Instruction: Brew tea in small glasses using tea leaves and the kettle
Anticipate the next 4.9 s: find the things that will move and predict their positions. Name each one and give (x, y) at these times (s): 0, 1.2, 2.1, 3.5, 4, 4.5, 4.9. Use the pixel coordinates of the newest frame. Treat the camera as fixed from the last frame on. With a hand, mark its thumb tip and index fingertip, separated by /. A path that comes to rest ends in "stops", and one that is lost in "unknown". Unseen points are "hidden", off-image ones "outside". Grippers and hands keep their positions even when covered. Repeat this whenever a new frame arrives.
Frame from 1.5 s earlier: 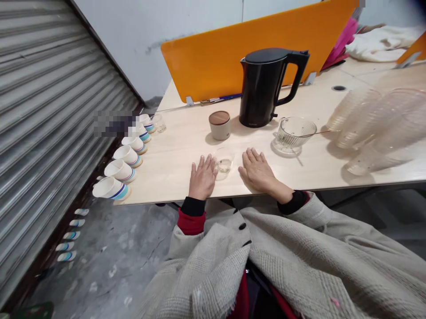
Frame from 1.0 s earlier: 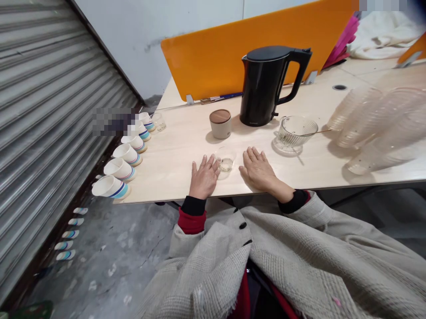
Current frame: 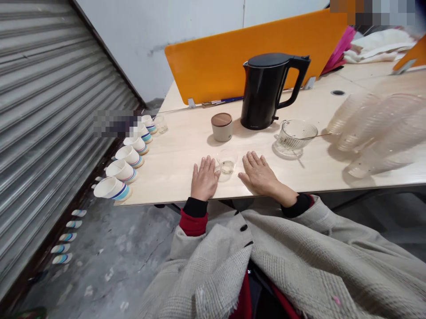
long golden spoon: (313, 136) (313, 136) (321, 124) (233, 162) (244, 154) (309, 135) (313, 137)
right hand: (240, 173)/(244, 158) (249, 165)/(252, 152) (345, 121)/(331, 124) (231, 162)/(227, 166) (254, 152)/(247, 155) (306, 132)/(300, 131) (300, 149)/(313, 130)

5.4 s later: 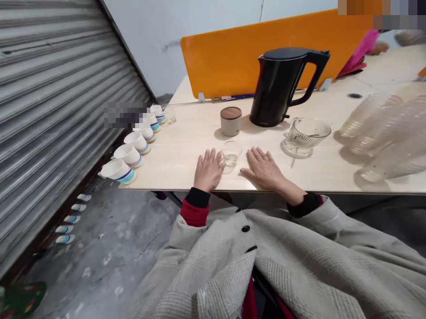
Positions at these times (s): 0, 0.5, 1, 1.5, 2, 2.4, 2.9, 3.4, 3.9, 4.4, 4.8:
small clear plastic cup: (231, 155) (231, 155) (231, 155) (231, 155) (231, 155) (231, 155) (231, 155) (231, 155) (230, 155) (205, 139) (176, 127)
left hand: (223, 163)/(220, 152) (223, 163)/(220, 153) (224, 163)/(220, 152) (223, 163)/(220, 153) (224, 163)/(220, 152) (224, 163)/(220, 152) (223, 163)/(221, 153) (224, 163)/(220, 153) (215, 165)/(210, 157) (207, 168)/(202, 159) (209, 169)/(204, 161)
right hand: (240, 168)/(247, 151) (241, 165)/(246, 150) (241, 164)/(248, 149) (240, 164)/(248, 150) (240, 165)/(247, 150) (241, 165)/(248, 150) (240, 165)/(247, 150) (240, 165)/(247, 150) (230, 161)/(238, 138) (204, 145)/(211, 127) (175, 129)/(181, 122)

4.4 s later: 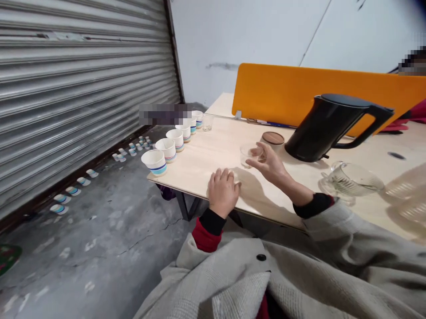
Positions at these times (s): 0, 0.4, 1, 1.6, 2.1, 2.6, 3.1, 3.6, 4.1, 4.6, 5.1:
small clear plastic cup: (249, 156) (216, 135) (204, 132) stops
small clear plastic cup: hidden hidden hidden hidden hidden hidden hidden hidden hidden outside (319, 170)
right hand: (245, 161)/(253, 145) (213, 137)/(219, 132) (203, 133)/(210, 132) stops

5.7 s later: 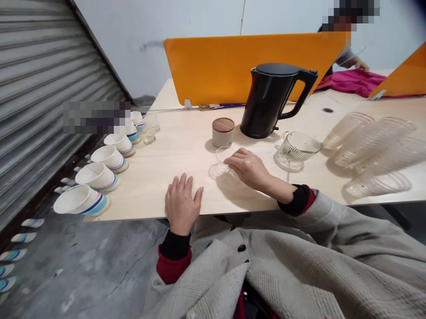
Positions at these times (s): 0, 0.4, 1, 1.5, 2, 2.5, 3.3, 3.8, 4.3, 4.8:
long golden spoon: (317, 151) (317, 151) (317, 151) (317, 151) (317, 151) (317, 151) (314, 151) (331, 141) (300, 179) (255, 203)
beige ceramic tea jar: (223, 136) (223, 136) (229, 134) (251, 188) (228, 193) (231, 190) (227, 188) (228, 188) (232, 194) (234, 197)
round wooden lid: (224, 125) (224, 125) (231, 123) (258, 178) (233, 187) (269, 168) (271, 174) stops
left hand: (199, 188)/(192, 178) (200, 188)/(192, 178) (200, 188)/(193, 179) (221, 197)/(211, 177) (247, 205)/(226, 173) (244, 205)/(222, 175) (241, 203)/(219, 174) (242, 203)/(220, 175) (245, 210)/(221, 177) (247, 214)/(223, 179)
right hand: (231, 164)/(222, 165) (232, 133)/(230, 120) (223, 127)/(230, 118) (246, 186)/(246, 161) (221, 198)/(221, 172) (258, 171)/(260, 154) (301, 150)/(298, 148) (343, 137)/(333, 139) (327, 174)/(310, 178) (253, 205)/(248, 206)

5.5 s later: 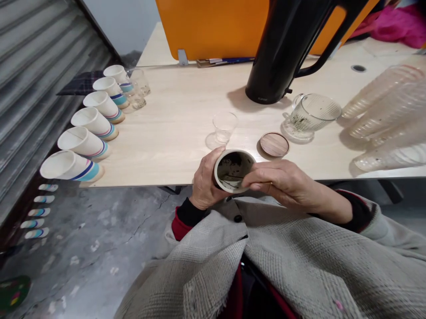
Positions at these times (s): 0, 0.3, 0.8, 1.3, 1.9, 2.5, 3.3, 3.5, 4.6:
long golden spoon: (249, 180) (257, 168) (260, 168) (246, 177) (252, 173) (250, 175) (240, 185) (234, 188) (246, 195)
right hand: (252, 188)/(245, 190) (263, 175)/(255, 181) (277, 161)/(267, 171) (261, 172)/(257, 182) (269, 165)/(259, 176) (262, 170)/(255, 176) (247, 178)/(249, 186) (242, 175)/(249, 187) (250, 177)/(257, 187)

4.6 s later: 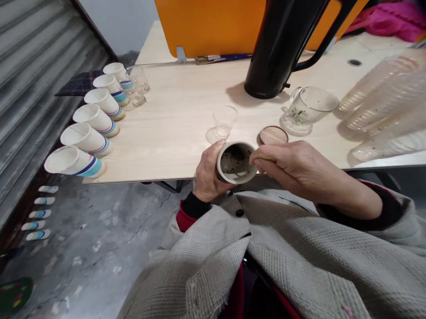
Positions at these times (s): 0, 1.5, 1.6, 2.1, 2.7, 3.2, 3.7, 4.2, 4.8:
long golden spoon: (252, 160) (285, 103) (287, 94) (255, 105) (254, 105) (336, 83) (333, 111) (339, 107) (339, 107)
beige ceramic tea jar: (236, 164) (229, 156) stops
round wooden lid: (273, 136) (273, 136) (273, 136) (273, 136) (273, 136) (273, 136) (273, 136) (276, 136) (263, 135)
left hand: (246, 181)/(224, 145) (242, 171)/(215, 140) (242, 171)/(215, 140) (241, 170)/(215, 140) (239, 169)/(215, 140) (238, 169)/(214, 140) (238, 169)/(213, 139) (241, 171)/(214, 140) (242, 169)/(218, 138)
right hand: (252, 165)/(259, 174) (311, 86)/(299, 100) (319, 72)/(303, 89) (259, 96)/(253, 108) (259, 99)/(252, 110) (355, 79)/(347, 85) (341, 100)/(345, 98) (278, 138)/(283, 122) (249, 150)/(248, 117)

